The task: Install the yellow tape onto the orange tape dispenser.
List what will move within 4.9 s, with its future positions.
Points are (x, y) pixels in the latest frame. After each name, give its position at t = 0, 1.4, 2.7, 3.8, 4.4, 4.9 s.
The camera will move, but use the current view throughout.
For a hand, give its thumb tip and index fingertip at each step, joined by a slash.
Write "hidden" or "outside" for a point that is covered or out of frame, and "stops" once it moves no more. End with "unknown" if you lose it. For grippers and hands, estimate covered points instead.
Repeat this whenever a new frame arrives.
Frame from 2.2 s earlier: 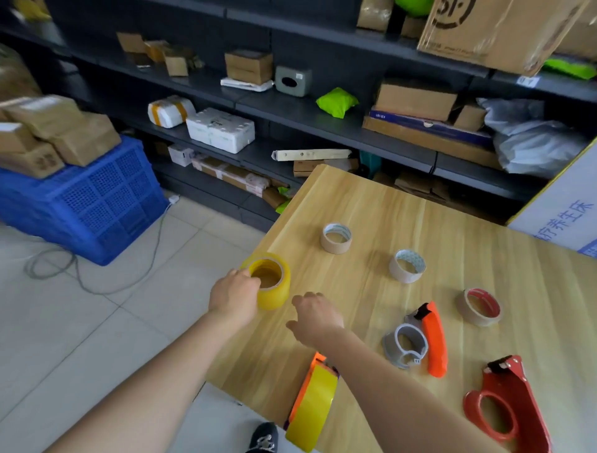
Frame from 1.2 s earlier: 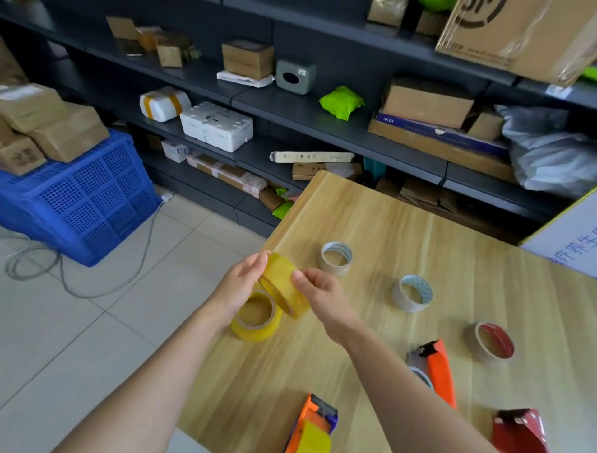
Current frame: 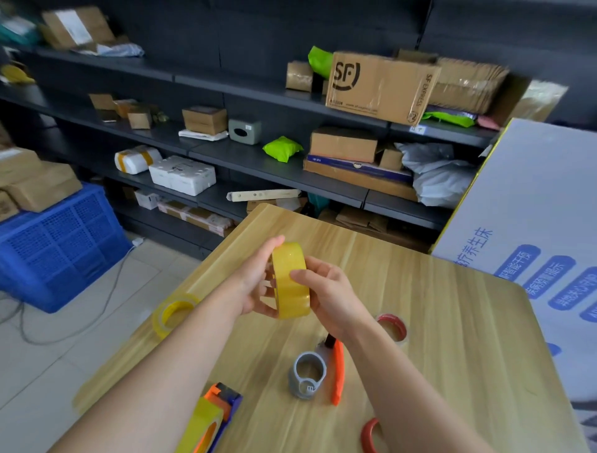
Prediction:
yellow tape roll: (290, 280) (320, 284) (310, 300) (313, 288) (318, 289) (324, 309)
left hand: (289, 238)/(298, 267) (320, 263)/(323, 248) (298, 251)/(312, 264) (293, 235)/(295, 245) (308, 252)/(309, 249) (285, 253)/(288, 256)
right hand: (289, 272)/(279, 262) (326, 256)/(315, 262) (321, 262)/(314, 273) (308, 265)/(307, 281) (313, 273)/(325, 291) (315, 297)/(332, 315)

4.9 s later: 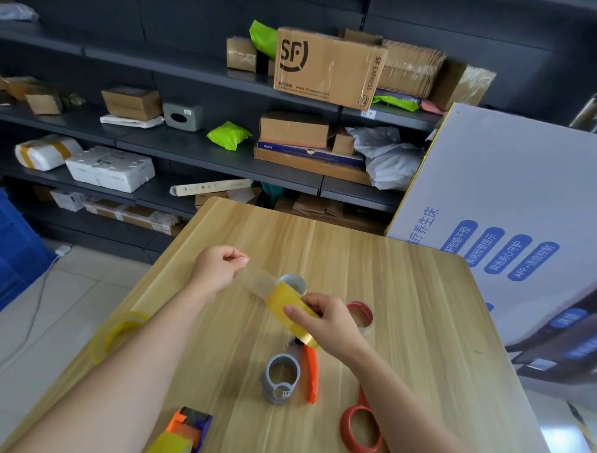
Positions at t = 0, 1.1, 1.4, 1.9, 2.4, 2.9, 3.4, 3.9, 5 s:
yellow tape roll: (294, 315) (283, 370) (281, 373) (283, 367) (282, 375) (280, 372) (261, 326) (265, 302) (299, 279)
orange and grey tape dispenser: (294, 373) (294, 373) (294, 373) (294, 373) (294, 373) (297, 338) (275, 301) (274, 276) (311, 248)
left hand: (245, 258)/(249, 261) (256, 330)/(252, 329) (274, 346)/(274, 348) (271, 342)/(271, 336) (269, 349)/(265, 344) (255, 350)/(265, 350) (235, 292)/(259, 316) (239, 253)/(266, 277) (288, 253)/(290, 257)
right hand: (285, 304)/(304, 320) (254, 424)/(271, 411) (280, 377)/(291, 372) (303, 353)/(301, 347) (307, 359)/(304, 353) (256, 397)/(278, 393) (255, 348)/(267, 347) (271, 336)/(262, 316) (292, 264)/(290, 259)

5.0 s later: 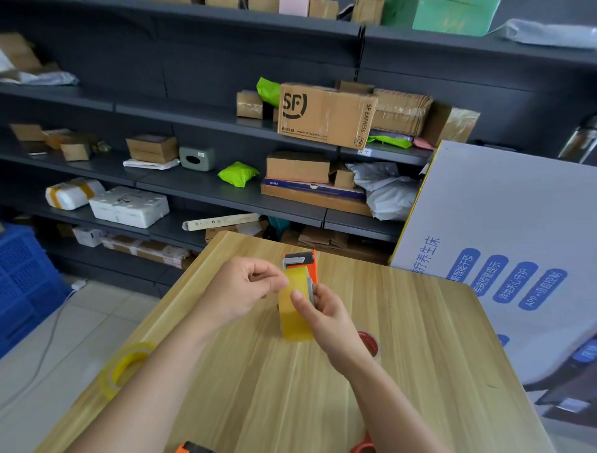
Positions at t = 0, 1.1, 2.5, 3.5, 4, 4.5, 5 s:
yellow tape roll: (297, 305) (294, 315) (310, 313) (317, 310) (321, 319) (342, 305) (340, 310)
orange and grey tape dispenser: (304, 275) (279, 282) (290, 285) (299, 276) (299, 286) (314, 276) (315, 280)
left hand: (287, 281)/(288, 283) (293, 212)/(288, 223) (343, 193)/(332, 198) (307, 190)/(301, 196) (311, 198)/(308, 204) (328, 180)/(329, 189) (313, 178)/(313, 186)
right hand: (290, 290)/(289, 287) (291, 312)/(291, 309) (307, 294)/(301, 299) (313, 291)/(316, 302) (315, 308)/(318, 315) (340, 290)/(334, 297) (333, 292)/(332, 299)

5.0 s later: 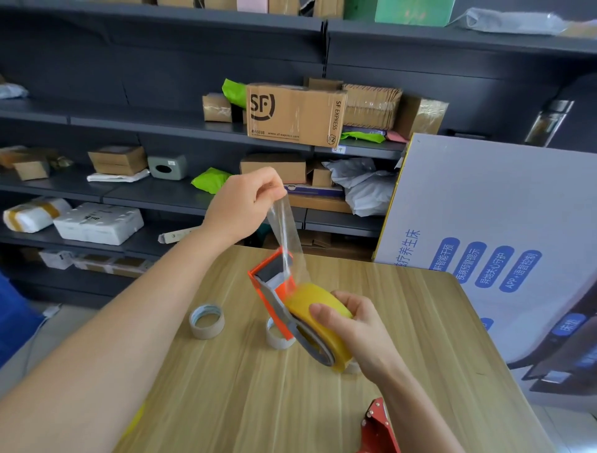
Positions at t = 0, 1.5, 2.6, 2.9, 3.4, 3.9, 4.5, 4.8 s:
yellow tape roll: (319, 326) (309, 300) (314, 299) (309, 304) (311, 309) (316, 304) (310, 304) (305, 307)
orange and grey tape dispenser: (285, 303) (291, 273) (299, 272) (290, 280) (289, 279) (293, 275) (286, 276) (281, 279)
left hand: (281, 186)/(281, 195) (299, 233)/(299, 220) (299, 242)/(304, 233) (313, 224)/(314, 229) (329, 219)/(332, 222) (323, 211)/(323, 216) (291, 206)/(294, 210) (287, 212)/(289, 218)
right hand: (309, 310)/(311, 314) (318, 259)/(308, 294) (314, 266)/(328, 300) (304, 271)/(312, 305) (308, 279)/(307, 300) (314, 277)/(317, 296) (306, 279)/(309, 300) (302, 281)/(308, 305)

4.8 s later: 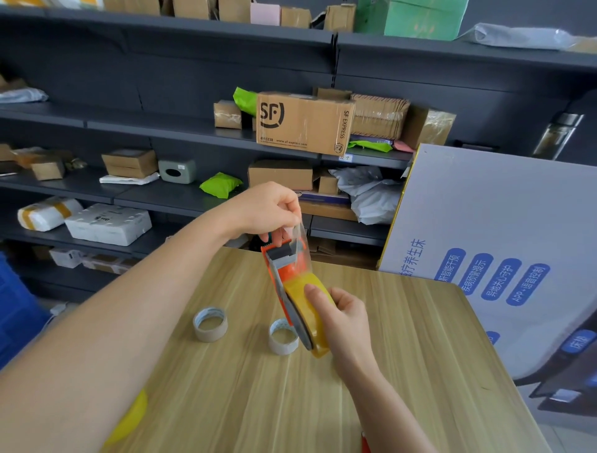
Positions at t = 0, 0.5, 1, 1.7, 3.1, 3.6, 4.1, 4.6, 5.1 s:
yellow tape roll: (309, 313) (311, 313) (303, 320) (303, 321) (309, 311) (300, 303) (297, 311) (289, 322) (290, 316)
orange and grey tape dispenser: (285, 284) (285, 285) (274, 293) (270, 293) (285, 283) (276, 274) (274, 281) (260, 293) (255, 294)
left hand: (293, 218)/(295, 224) (283, 216)/(281, 223) (276, 220)/(272, 221) (285, 217)/(279, 244) (259, 228)/(260, 232) (247, 217)/(262, 214) (226, 192)/(260, 224) (241, 199)/(237, 202) (228, 181)/(224, 185)
right hand: (307, 287)/(311, 311) (306, 286)/(309, 304) (296, 294)/(298, 308) (298, 294)/(296, 307) (308, 285)/(311, 309) (300, 275)/(304, 300) (293, 284)/(312, 309) (287, 293)/(286, 317) (292, 305)/(283, 307)

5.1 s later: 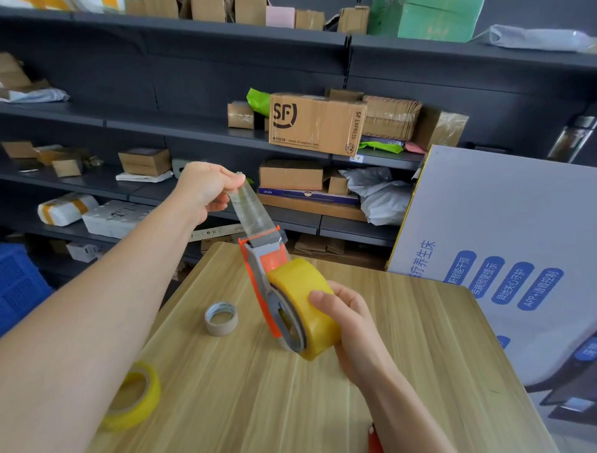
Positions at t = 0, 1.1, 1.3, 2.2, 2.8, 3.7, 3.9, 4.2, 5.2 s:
yellow tape roll: (303, 308) (331, 280) (332, 283) (330, 281) (320, 287) (325, 283) (332, 278) stops
orange and grey tape dispenser: (271, 285) (303, 271) (302, 275) (299, 274) (288, 284) (294, 281) (298, 272) (297, 270) (304, 271)
left hand: (245, 178)/(241, 182) (300, 283)/(322, 300) (307, 285)/(299, 287) (267, 273)/(271, 264) (258, 282)/(267, 285) (285, 280)/(290, 284) (275, 283)/(281, 284) (266, 284)/(268, 275) (295, 290)/(299, 289)
right hand: (307, 295)/(298, 299) (344, 255)/(335, 272) (346, 259)/(335, 275) (348, 252)/(337, 269) (334, 256)/(324, 276) (335, 252)/(327, 274) (348, 253)/(337, 264) (353, 256)/(337, 262) (344, 248)/(337, 265)

